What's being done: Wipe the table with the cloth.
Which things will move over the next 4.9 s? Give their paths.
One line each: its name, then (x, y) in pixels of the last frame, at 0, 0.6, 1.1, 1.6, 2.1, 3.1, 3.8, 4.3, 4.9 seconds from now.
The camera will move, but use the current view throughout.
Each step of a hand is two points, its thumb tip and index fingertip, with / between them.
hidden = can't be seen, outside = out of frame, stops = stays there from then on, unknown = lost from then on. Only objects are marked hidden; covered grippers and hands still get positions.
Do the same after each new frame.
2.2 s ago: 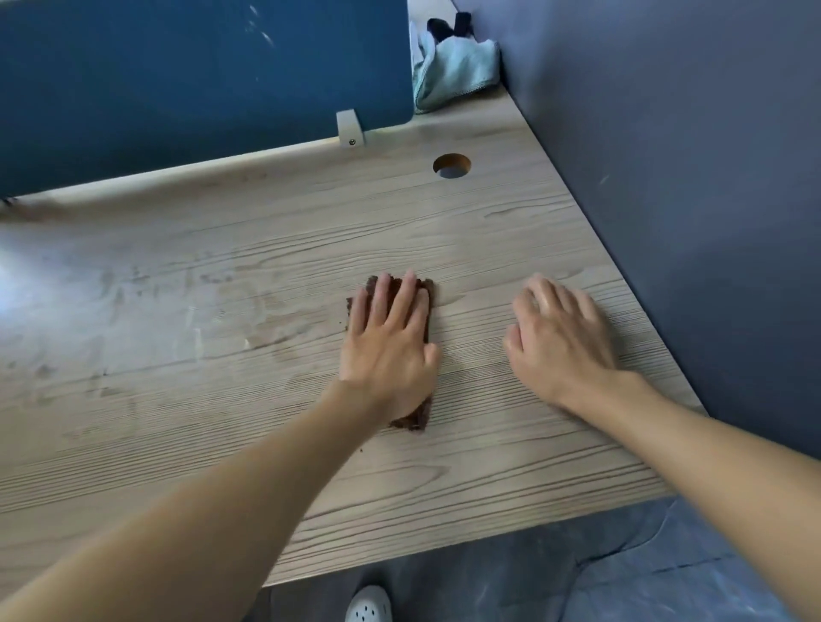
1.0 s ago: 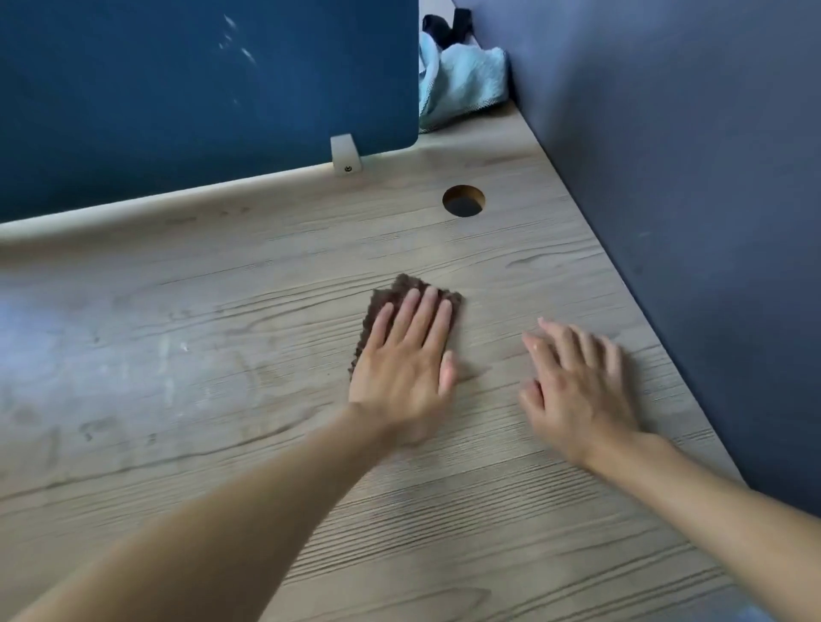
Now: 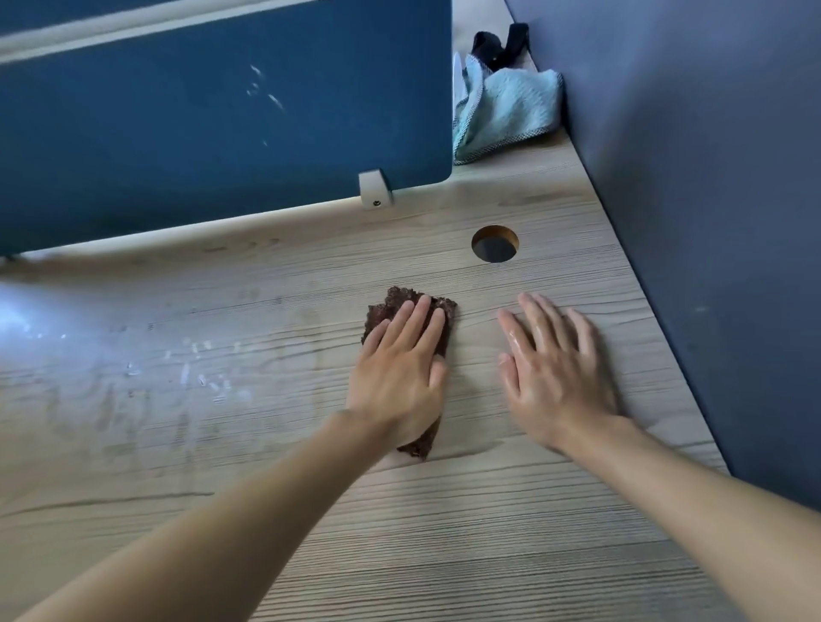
brown cloth: (409, 362) (391, 294) (414, 264) (410, 260) (399, 291) (346, 266) (387, 350) (395, 384) (378, 400)
left hand: (442, 356)/(440, 303) (414, 285)/(406, 242) (439, 253)/(429, 215) (436, 251)/(430, 216) (420, 293)/(429, 251) (373, 256)/(357, 221) (404, 366)/(423, 315) (415, 403)/(428, 347) (393, 412)/(408, 355)
right hand: (506, 352)/(511, 317) (501, 304)/(496, 272) (499, 308)/(500, 269) (460, 298)/(473, 260) (450, 299)/(464, 265) (447, 299)/(461, 260) (445, 297)/(458, 257) (448, 299)/(458, 261) (443, 381)/(445, 337)

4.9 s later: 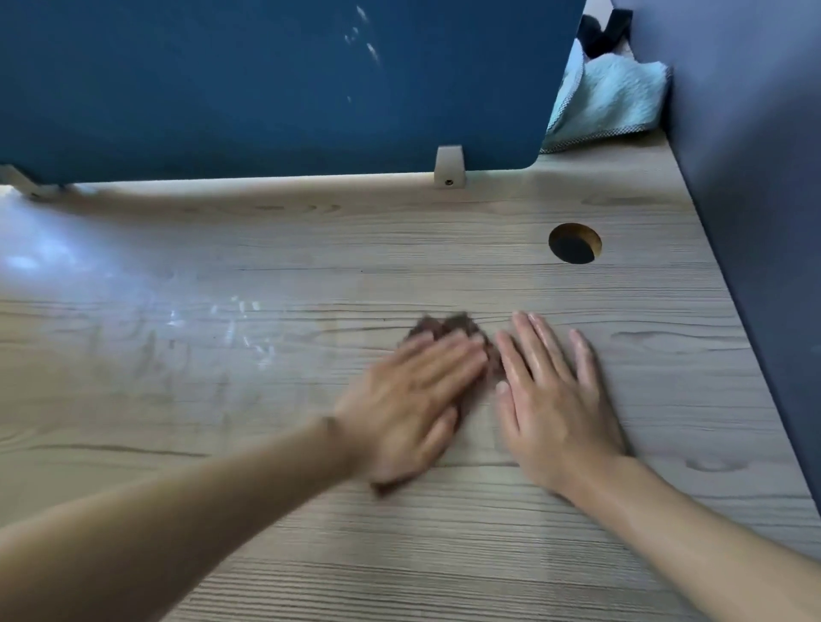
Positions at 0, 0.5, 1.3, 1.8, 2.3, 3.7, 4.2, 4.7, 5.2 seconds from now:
brown cloth: (431, 391) (427, 428) (433, 568) outside outside (299, 457) (310, 429) (307, 405) (316, 349)
left hand: (448, 407)/(467, 349) (442, 443)/(460, 376) (473, 605)/(480, 509) outside/(467, 603) outside/(407, 569) (323, 468)/(331, 390) (337, 438)/(340, 364) (339, 407)/(332, 339) (341, 347)/(333, 291)
right hand: (504, 382)/(507, 336) (504, 381)/(507, 332) (512, 474)/(513, 410) (509, 484)/(515, 419) (459, 589)/(467, 505) (412, 512)/(419, 446) (414, 513)/(418, 445) (417, 415)/(423, 384) (421, 388)/(432, 341)

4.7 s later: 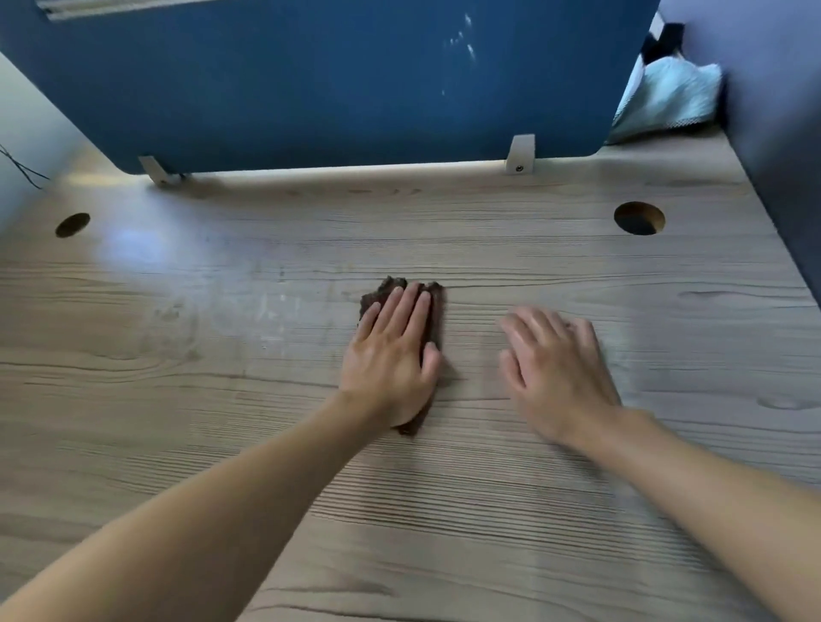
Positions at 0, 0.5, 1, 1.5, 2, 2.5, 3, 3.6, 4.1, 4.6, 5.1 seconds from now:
brown cloth: (402, 346) (406, 303) (407, 286) (416, 262) (424, 229) (438, 207) (441, 207) (426, 255) (419, 278) (404, 273) (393, 292)
left hand: (432, 346)/(422, 293) (430, 300)/(420, 257) (434, 282)/(421, 242) (442, 257)/(433, 222) (445, 222)/(438, 192) (461, 195)/(453, 170) (466, 202)/(464, 178) (443, 269)/(456, 231) (434, 292)/(446, 250) (417, 282)/(426, 243) (407, 304)/(420, 262)
right hand: (506, 349)/(504, 332) (504, 334)/(508, 301) (503, 334)/(508, 299) (496, 273)/(500, 248) (495, 274)/(507, 241) (472, 257)/(488, 234) (472, 259)/(489, 234) (471, 258)/(490, 232) (471, 255)/(490, 232) (434, 294)/(452, 259) (434, 293)/(453, 257)

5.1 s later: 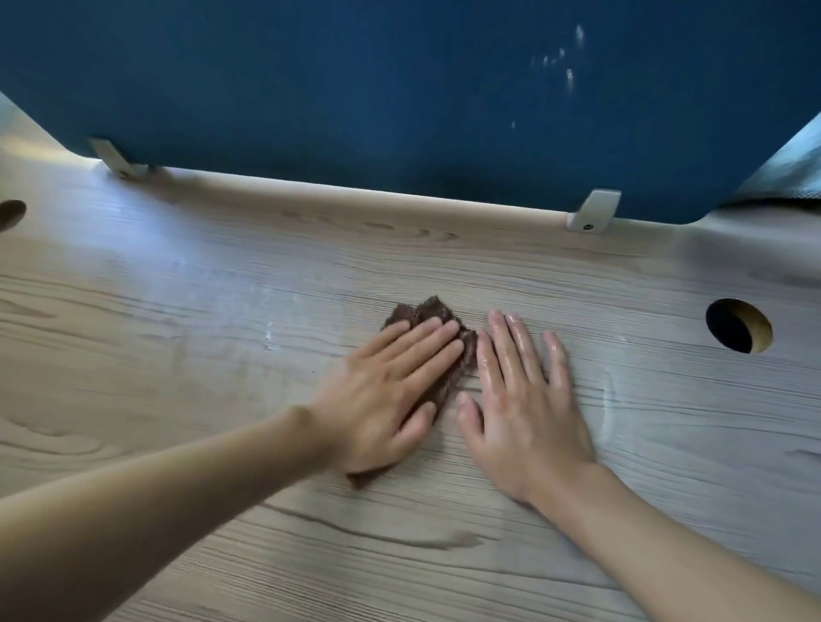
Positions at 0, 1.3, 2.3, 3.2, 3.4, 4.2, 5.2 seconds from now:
brown cloth: (410, 381) (373, 370) (341, 471) (311, 524) outside outside outside
left hand: (427, 403)/(448, 342) (408, 374)/(396, 310) (380, 477)/(366, 399) (347, 533)/(331, 444) outside outside/(279, 578) outside/(274, 533)
right hand: (464, 392)/(490, 336) (448, 477)/(466, 407) (434, 603)/(454, 513) (437, 597)/(455, 505) (439, 600)/(453, 505) outside/(358, 540) outside/(367, 539)

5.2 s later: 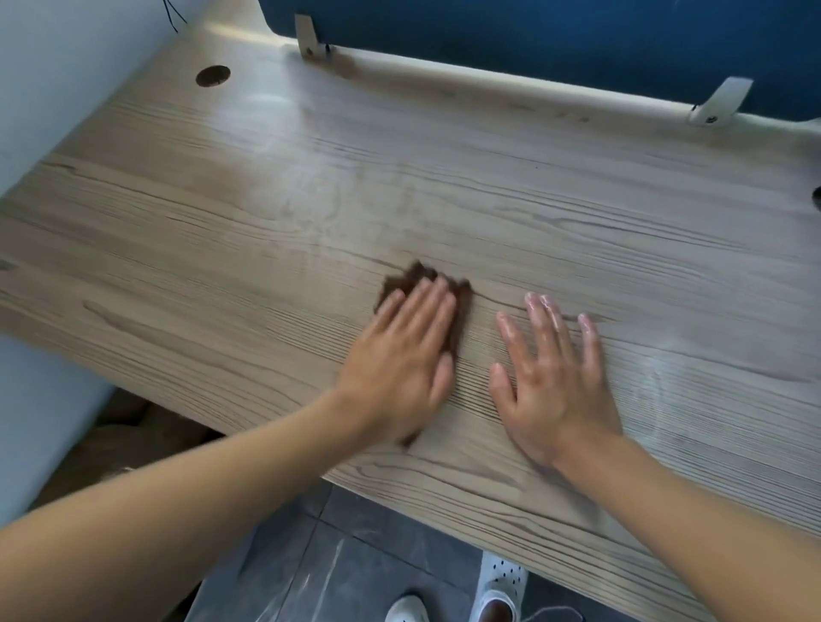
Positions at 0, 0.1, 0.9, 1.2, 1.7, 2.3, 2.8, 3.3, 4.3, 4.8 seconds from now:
brown cloth: (418, 344) (431, 385) (432, 261) (454, 286) (472, 286) (478, 229) (483, 233) (500, 215) (544, 159) (518, 162)
left hand: (449, 352)/(443, 292) (457, 411)/(470, 343) (461, 260)/(451, 213) (466, 300)/(487, 250) (486, 303)/(509, 254) (496, 234)/(507, 192) (498, 243)/(520, 201) (508, 224)/(530, 188) (560, 156)/(580, 129) (532, 166)/(551, 138)
right hand: (497, 363)/(507, 315) (497, 364)/(507, 316) (531, 264)/(540, 233) (529, 267)/(542, 235) (530, 268)/(542, 238) (532, 269)/(541, 238) (562, 200)/(575, 184) (563, 206)/(579, 191) (570, 178)/(604, 151) (569, 178)/(598, 154)

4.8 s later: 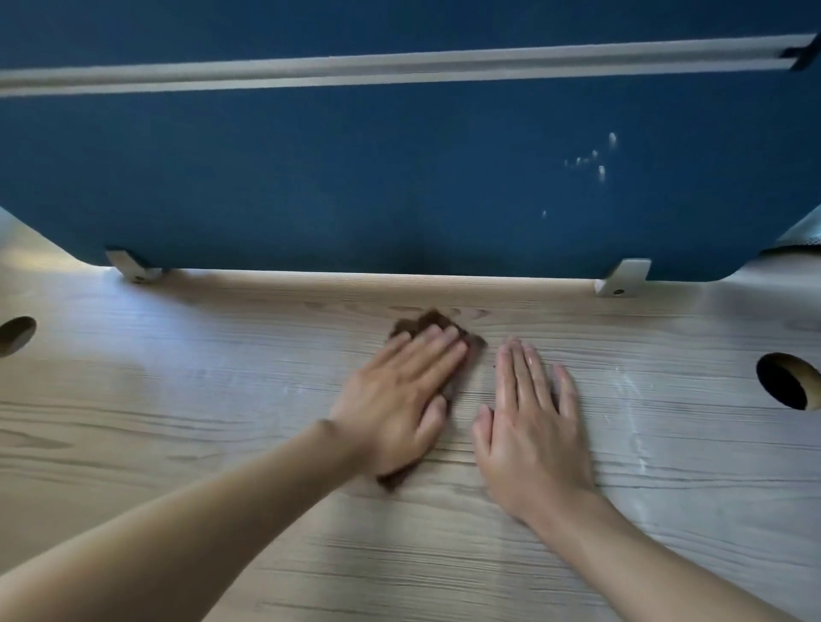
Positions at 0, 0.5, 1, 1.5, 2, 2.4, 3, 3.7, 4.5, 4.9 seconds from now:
brown cloth: (419, 389) (351, 347) (337, 333) (334, 345) (334, 381) (331, 447) (335, 484) (290, 380) outside outside
left hand: (437, 398)/(451, 344) (370, 346)/(369, 300) (358, 330)/(359, 286) (357, 345)/(358, 294) (352, 389)/(364, 330) (353, 469)/(372, 399) (357, 505)/(377, 428) (316, 376)/(308, 321) outside/(338, 568) outside/(318, 547)
right hand: (485, 406)/(510, 355) (406, 431)/(416, 380) (437, 415)/(432, 417) (403, 422)/(423, 374) (402, 422)/(421, 373) (404, 424)/(422, 373) (400, 423)/(416, 361) (409, 495)/(430, 429) outside/(391, 534) outside/(390, 529)

